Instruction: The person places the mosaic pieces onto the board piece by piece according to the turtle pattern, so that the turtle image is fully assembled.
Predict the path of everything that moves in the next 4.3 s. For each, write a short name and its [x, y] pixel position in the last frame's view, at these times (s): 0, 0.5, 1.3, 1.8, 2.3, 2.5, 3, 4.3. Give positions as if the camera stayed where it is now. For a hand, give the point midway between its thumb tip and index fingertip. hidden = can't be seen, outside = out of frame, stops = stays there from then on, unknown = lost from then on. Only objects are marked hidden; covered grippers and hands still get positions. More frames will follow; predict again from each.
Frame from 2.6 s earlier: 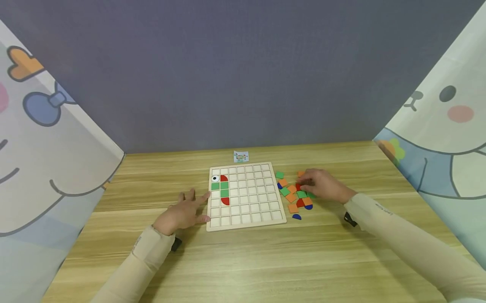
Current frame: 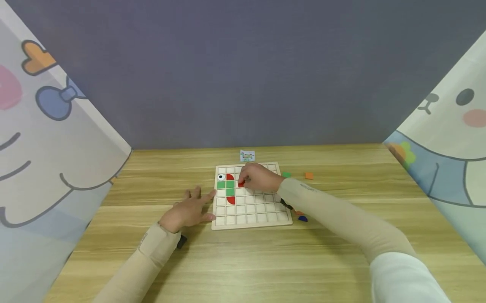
orange square tile: [299, 190] [299, 190] [299, 190] [299, 190] [299, 187] [299, 187] [293, 185] [239, 192]
right hand: [240, 188] [239, 190] [287, 176] [307, 191] [304, 192] [303, 194] [295, 190] [239, 198]

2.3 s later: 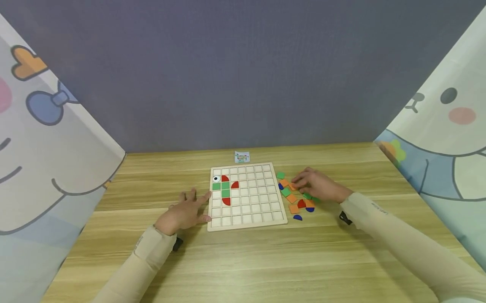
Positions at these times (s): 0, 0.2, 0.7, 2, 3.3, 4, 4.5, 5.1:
orange square tile: [293, 187] [294, 187] [287, 185] [234, 192] stops
orange square tile: [302, 174] [302, 174] [302, 174] [302, 174] [304, 175] [300, 177] [263, 190] [235, 200]
right hand: [298, 191] [297, 193] [289, 190] [234, 199] [307, 179] [303, 180] [264, 195] [236, 208]

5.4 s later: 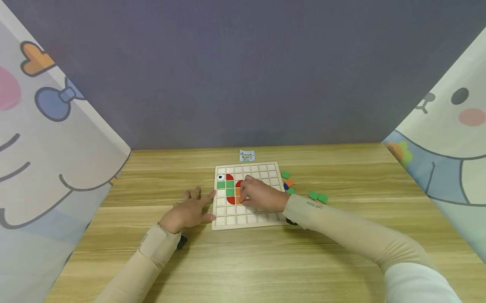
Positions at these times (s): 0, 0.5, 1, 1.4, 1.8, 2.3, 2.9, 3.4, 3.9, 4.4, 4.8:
green square tile: [286, 174] [286, 174] [286, 174] [286, 174] [286, 175] [294, 176] [282, 173] [251, 182] stops
right hand: [240, 208] [240, 185] [259, 181] [289, 181] [292, 182] [298, 181] [283, 176] [251, 187] [248, 187] [256, 183] [287, 185]

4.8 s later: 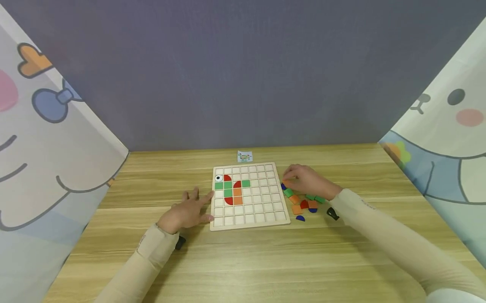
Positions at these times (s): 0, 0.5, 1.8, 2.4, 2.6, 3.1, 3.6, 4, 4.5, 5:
orange square tile: [295, 199] [295, 199] [295, 196] [291, 194] [284, 194] [257, 190] [248, 191] stops
right hand: [285, 186] [310, 194] [295, 202] [292, 199] [287, 199] [258, 195] [248, 197] [247, 198] [261, 191] [293, 190]

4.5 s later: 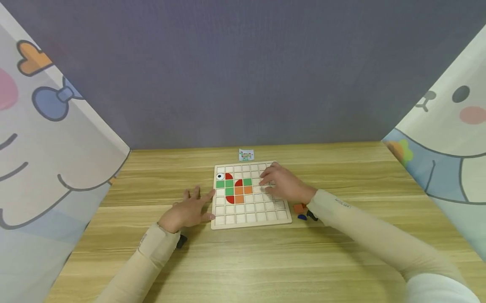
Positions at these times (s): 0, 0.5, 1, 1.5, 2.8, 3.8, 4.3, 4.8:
green square tile: [312, 195] [312, 195] [312, 195] [308, 188] [263, 194] [248, 198] stops
right hand: [262, 190] [295, 189] [317, 200] [311, 195] [264, 200] [249, 210] [273, 192] [290, 182]

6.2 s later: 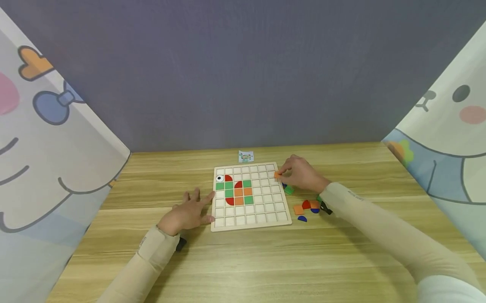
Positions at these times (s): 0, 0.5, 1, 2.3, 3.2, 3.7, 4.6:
orange square tile: [278, 174] [259, 183] stops
green square tile: [289, 190] hidden hidden [289, 191] [288, 188] [286, 188] [257, 192]
right hand: [279, 180] [259, 187] [257, 187] [292, 196] [290, 195] [288, 193] [258, 197]

